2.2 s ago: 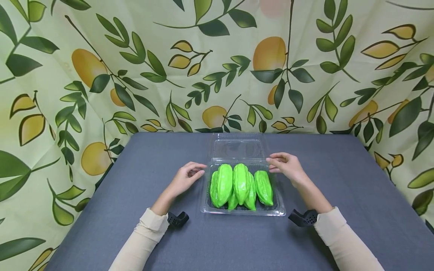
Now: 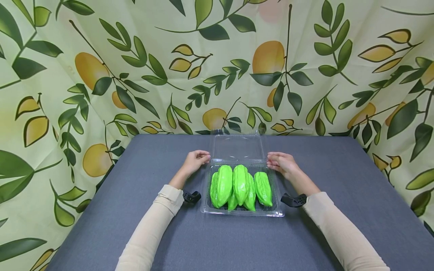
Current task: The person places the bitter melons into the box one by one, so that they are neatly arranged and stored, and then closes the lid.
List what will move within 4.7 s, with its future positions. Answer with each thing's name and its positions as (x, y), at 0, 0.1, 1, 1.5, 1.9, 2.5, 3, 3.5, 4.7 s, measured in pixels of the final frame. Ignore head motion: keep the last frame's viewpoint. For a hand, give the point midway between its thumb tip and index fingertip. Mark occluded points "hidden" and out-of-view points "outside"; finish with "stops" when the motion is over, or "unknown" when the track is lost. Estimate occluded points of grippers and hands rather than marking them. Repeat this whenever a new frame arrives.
clear plastic clamshell box with hinged lid: (241, 181) (241, 181) (240, 173) (240, 173) (240, 172) (241, 170) (242, 169) (243, 170) (244, 174)
left hand: (211, 156) (211, 156) (210, 152) (208, 145) (209, 145) (210, 144) (209, 144) (209, 144) (208, 154)
right hand: (271, 156) (271, 156) (274, 151) (273, 150) (274, 146) (277, 143) (278, 144) (279, 146) (280, 155)

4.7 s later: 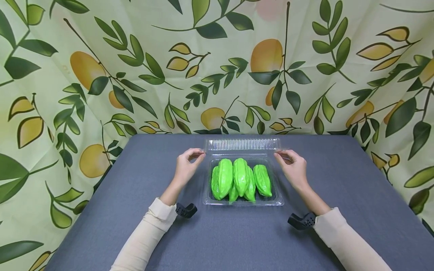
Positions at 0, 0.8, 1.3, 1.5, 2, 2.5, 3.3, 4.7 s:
left hand: (206, 154) (204, 158) (204, 161) (204, 162) (206, 165) (208, 166) (208, 176) (209, 182)
right hand: (279, 154) (282, 158) (286, 159) (286, 161) (285, 164) (284, 163) (285, 177) (283, 188)

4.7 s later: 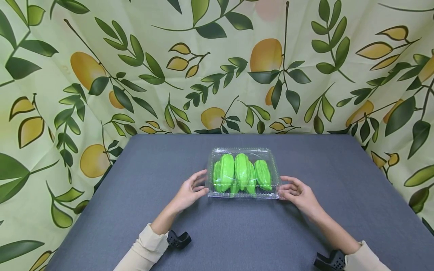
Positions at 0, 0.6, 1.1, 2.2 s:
left hand: (209, 181) (210, 189) (210, 196) (211, 195)
right hand: (283, 187) (283, 187) (281, 194) (281, 195)

